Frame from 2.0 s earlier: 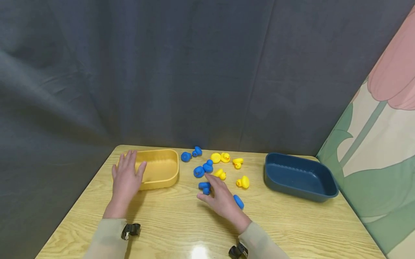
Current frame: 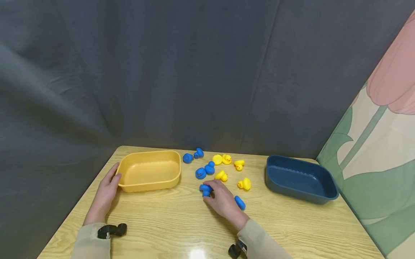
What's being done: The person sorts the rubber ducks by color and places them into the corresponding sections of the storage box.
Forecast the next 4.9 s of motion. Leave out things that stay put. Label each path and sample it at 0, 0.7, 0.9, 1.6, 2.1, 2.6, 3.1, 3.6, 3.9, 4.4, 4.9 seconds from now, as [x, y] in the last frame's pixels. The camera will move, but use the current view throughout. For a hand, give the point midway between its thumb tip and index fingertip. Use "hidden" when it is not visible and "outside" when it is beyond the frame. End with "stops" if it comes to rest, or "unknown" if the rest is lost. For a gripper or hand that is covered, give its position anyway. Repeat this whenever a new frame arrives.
blue rubber duck: [206, 190] [204, 182] [200, 177] [181, 172] [174, 172] [173, 173] [169, 182] stops
right hand: [208, 190] [207, 183] [202, 177] [184, 172] [178, 172] [177, 174] [178, 173] [190, 171] [202, 172] [223, 175] [238, 185]

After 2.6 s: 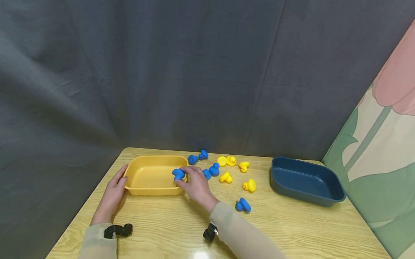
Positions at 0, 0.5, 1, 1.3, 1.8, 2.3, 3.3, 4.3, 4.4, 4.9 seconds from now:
blue rubber duck: [178, 174] [174, 183] stops
right hand: [182, 175] [183, 174] [195, 172] [207, 173] [228, 177] [243, 186] [245, 201] [246, 204] [246, 205] [244, 198]

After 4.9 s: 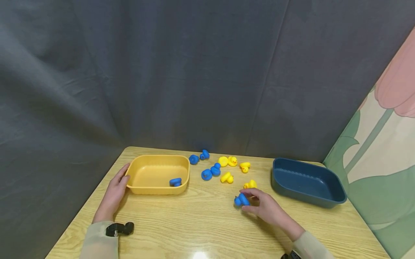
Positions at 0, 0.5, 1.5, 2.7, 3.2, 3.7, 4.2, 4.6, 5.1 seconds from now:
blue rubber duck: [242, 200] [230, 185] [195, 171] [181, 171] [175, 174] stops
right hand: [245, 199] [234, 183] [199, 169] [186, 169] [192, 167] [204, 165] [211, 166] [209, 169] [208, 173]

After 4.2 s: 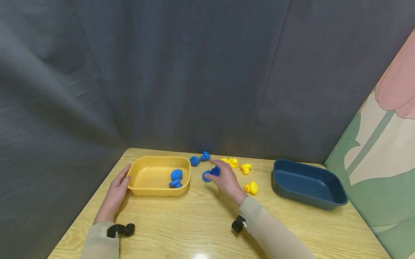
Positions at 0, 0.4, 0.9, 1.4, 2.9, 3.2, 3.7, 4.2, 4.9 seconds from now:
blue rubber duck: [207, 176] [207, 176] [207, 175] [207, 177] [201, 174] [197, 171] [189, 169] [181, 170] [183, 178]
right hand: [212, 168] [210, 171] [209, 175] [209, 178] [203, 173] [199, 170] [191, 169] [183, 170] [193, 167]

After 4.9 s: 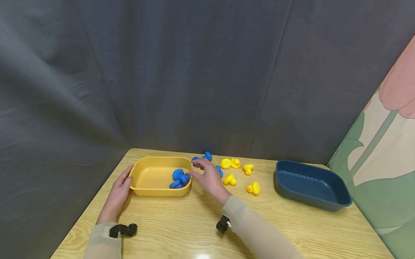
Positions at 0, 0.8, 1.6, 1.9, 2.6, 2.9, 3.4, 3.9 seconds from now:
blue rubber duck: [219, 172] [219, 172] [219, 172] [218, 172] [218, 172] [218, 172] [216, 169] [206, 165]
right hand: [195, 167] [214, 160] [218, 167] [219, 169] [220, 171] [220, 171] [219, 168] [209, 163]

